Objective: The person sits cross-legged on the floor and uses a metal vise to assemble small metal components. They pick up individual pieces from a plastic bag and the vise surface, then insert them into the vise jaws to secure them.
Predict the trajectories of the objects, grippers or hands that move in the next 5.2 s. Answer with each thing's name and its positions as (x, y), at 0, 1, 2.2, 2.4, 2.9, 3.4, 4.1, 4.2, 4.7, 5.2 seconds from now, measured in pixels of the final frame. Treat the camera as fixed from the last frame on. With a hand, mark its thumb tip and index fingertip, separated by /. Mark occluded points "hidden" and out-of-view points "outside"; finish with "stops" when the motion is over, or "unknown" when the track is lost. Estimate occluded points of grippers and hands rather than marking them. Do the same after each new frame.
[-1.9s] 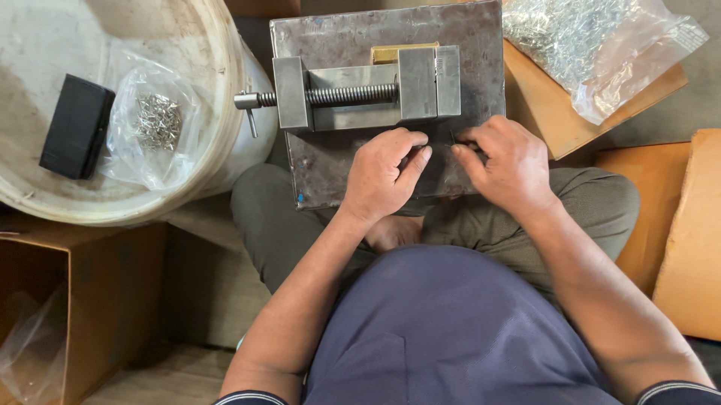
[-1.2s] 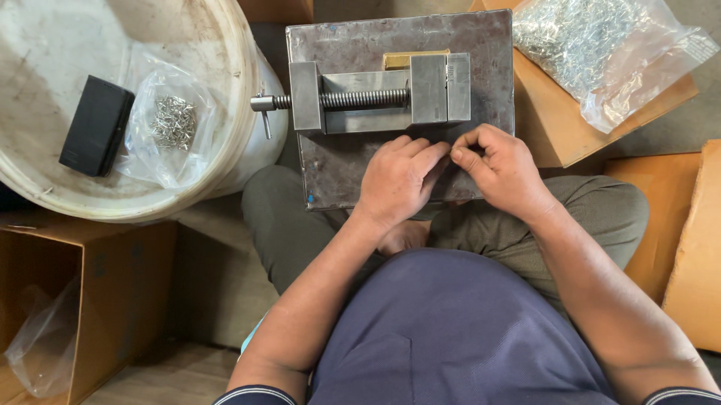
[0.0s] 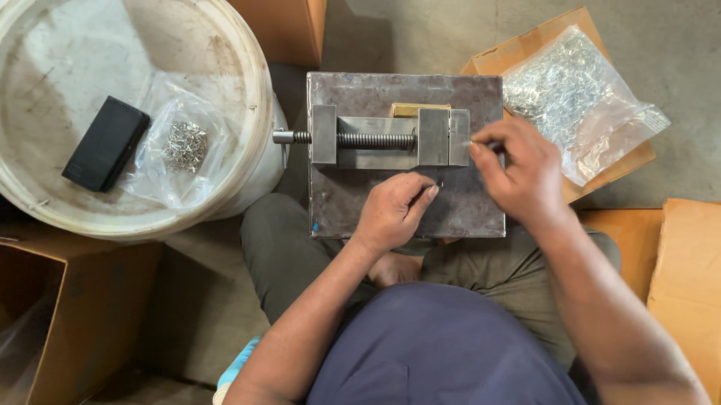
small metal pin: (439, 185) (438, 187) (456, 135) (454, 136) (453, 135) hidden hidden hidden hidden hidden
left hand: (435, 191)/(430, 188) (431, 192)/(431, 188) (438, 201)/(431, 192) (437, 201)/(431, 194) (436, 201)/(430, 194) (429, 200)/(422, 191) (456, 231)/(451, 219) (448, 232)/(443, 221) (458, 239)/(454, 225) (462, 242)/(457, 227)
right hand: (478, 146)/(483, 142) (461, 167)/(463, 159) (466, 138)/(468, 134) (463, 138)/(465, 133) (459, 142)/(460, 134) (509, 126)/(500, 115) (616, 198)/(614, 191) (626, 196)/(624, 189) (530, 161)/(550, 146) (524, 178)/(543, 161)

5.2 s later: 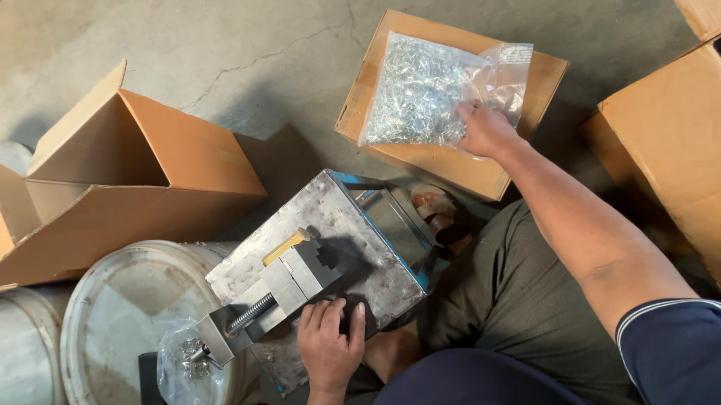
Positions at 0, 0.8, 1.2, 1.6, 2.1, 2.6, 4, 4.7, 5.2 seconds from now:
bunch of small metal pins: hidden (477, 107) (478, 108) (479, 109) (484, 89) (334, 235) (284, 301) (267, 320) (267, 320)
small metal pin: hidden hidden hidden hidden hidden hidden hidden (289, 300) (284, 251)
left hand: (360, 306)/(343, 300) (357, 307)/(341, 303) (359, 306)/(343, 302) (356, 306)/(341, 301) (348, 297)/(332, 292) (321, 291)/(308, 294) (307, 294)/(305, 294) (301, 288)/(316, 290) (293, 305)/(297, 298)
right hand: (451, 142)/(456, 111) (466, 115)/(469, 101) (467, 131)/(465, 112) (471, 103)/(475, 94) (491, 63)/(484, 74) (345, 197)/(363, 208) (331, 273)/(325, 260) (298, 303)/(289, 296) (289, 252)/(286, 248)

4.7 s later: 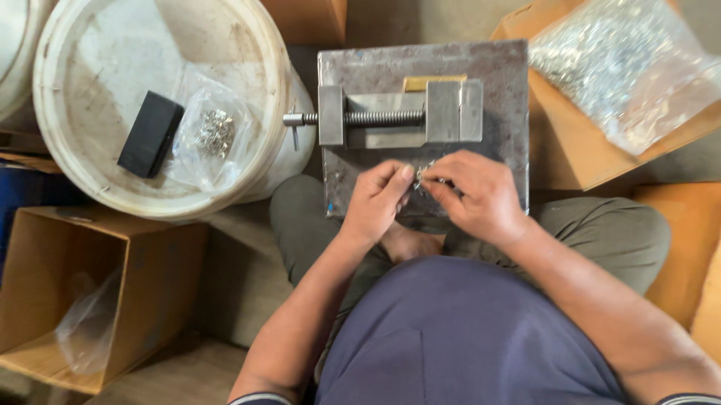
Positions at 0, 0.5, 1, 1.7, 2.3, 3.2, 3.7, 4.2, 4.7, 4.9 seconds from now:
small metal pin: (420, 173) (465, 124) (449, 113) hidden hidden hidden hidden hidden hidden hidden
small metal pin: hidden hidden hidden hidden (399, 187) (426, 190) (475, 103) (459, 107) stops
left hand: (407, 171)/(413, 183) (400, 180)/(395, 176) (397, 181)/(392, 178) (395, 199)/(391, 174) (390, 194)/(385, 177) (424, 199)/(420, 194) (413, 183)/(407, 176) stops
right hand: (425, 183)/(429, 170) (470, 129)/(473, 123) (458, 114)/(460, 107) (442, 190)/(441, 179) (412, 192)/(409, 182) (437, 196)/(435, 184) (483, 108)/(488, 102) (468, 108)/(472, 101) stops

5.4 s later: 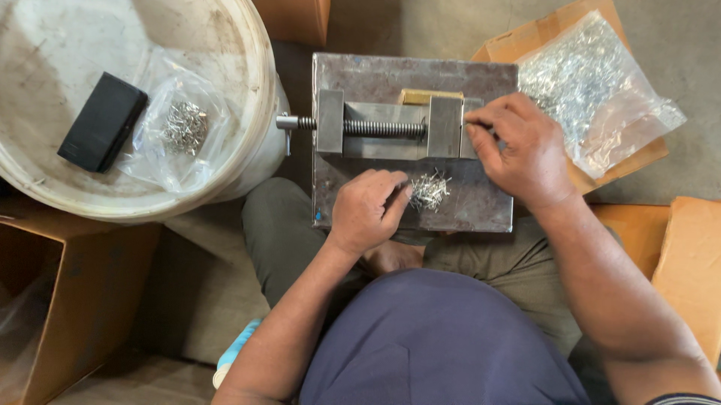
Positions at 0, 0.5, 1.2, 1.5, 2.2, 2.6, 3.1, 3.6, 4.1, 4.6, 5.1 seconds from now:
bunch of small metal pins: (428, 191) (428, 191) (463, 196) (469, 199) (450, 189) stops
small metal pin: hidden hidden (444, 198) (446, 195) (461, 197) (457, 201) (491, 105) (484, 107) hidden hidden hidden
left hand: (409, 188)/(405, 181) (407, 197)/(407, 176) (430, 207)/(425, 171) (434, 205)/(422, 171) (460, 205)/(443, 207) (451, 200)/(447, 209) (460, 184)/(446, 183) (462, 183)/(450, 184) (453, 181)/(445, 178) (447, 183)/(445, 172) (448, 187)/(445, 171)
right hand: (473, 127)/(473, 119) (442, 205)/(444, 195) (448, 203)/(455, 199) (452, 200)/(457, 196) (462, 205)/(473, 182) (459, 207)/(462, 200) (504, 106)/(509, 101) (495, 111)/(498, 100) (526, 149)/(527, 144) (457, 195)/(462, 179) (482, 186)/(485, 178)

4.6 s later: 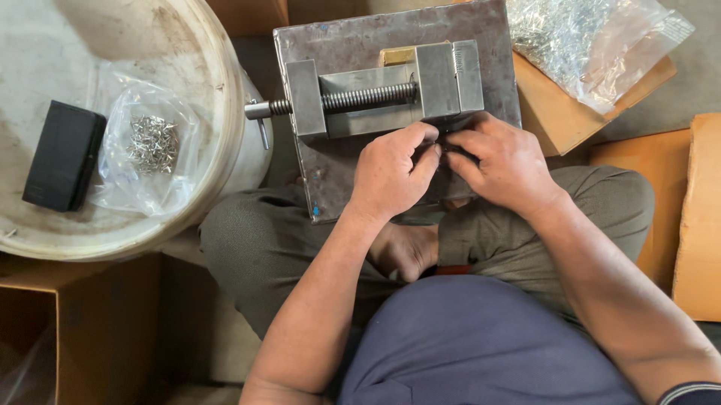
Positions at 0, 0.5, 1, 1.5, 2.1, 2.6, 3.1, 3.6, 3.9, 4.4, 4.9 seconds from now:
small metal pin: hidden hidden (461, 142) (458, 150) (460, 158) (457, 161) (476, 53) (459, 47) (458, 51) hidden hidden
left hand: (437, 148)/(433, 136) (439, 152)/(432, 135) (452, 163)/(443, 141) (451, 162)/(454, 148) (455, 167)/(453, 159) (435, 182)/(449, 161) (449, 150)/(439, 146) (445, 147)/(438, 144) (447, 147)/(438, 143) (438, 141)/(429, 138) (434, 140)/(429, 131)
right hand: (451, 159)/(453, 140) (475, 143)/(476, 134) (466, 144)/(474, 131) (467, 148)/(469, 135) (470, 154)/(463, 138) (465, 168)/(468, 160) (493, 58)/(495, 48) (469, 46)/(469, 36) (469, 53)/(464, 40) (513, 84)/(513, 78) (454, 166)/(461, 144)

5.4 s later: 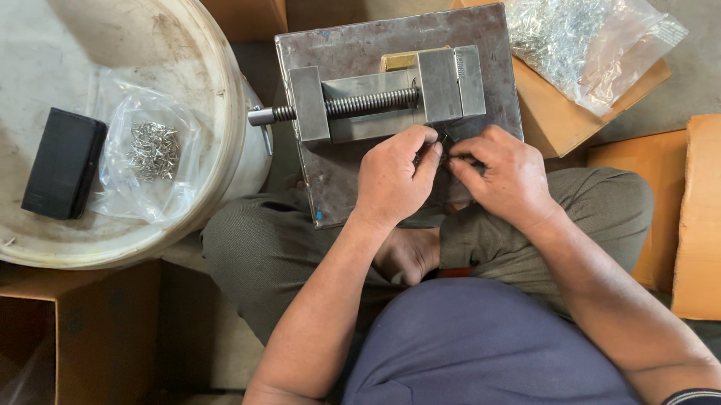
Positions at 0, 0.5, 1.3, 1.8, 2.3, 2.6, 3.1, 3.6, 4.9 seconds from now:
small metal pin: hidden (455, 156) (466, 132) (463, 56) (464, 59) (472, 89) (468, 88) (472, 83) (466, 84)
left hand: (439, 147)/(434, 139) (446, 160)/(443, 145) (454, 159)/(451, 145) (454, 158)/(448, 149) (455, 158)/(449, 147) (457, 158)/(448, 144) (462, 160)/(451, 148) stops
right hand: (453, 164)/(456, 151) (463, 156)/(469, 150) (478, 131)/(485, 123) (474, 55)/(479, 44) (476, 59)/(479, 52) (484, 89)/(491, 83) (480, 88)/(484, 81) (484, 85)/(488, 77) (478, 84)/(480, 76)

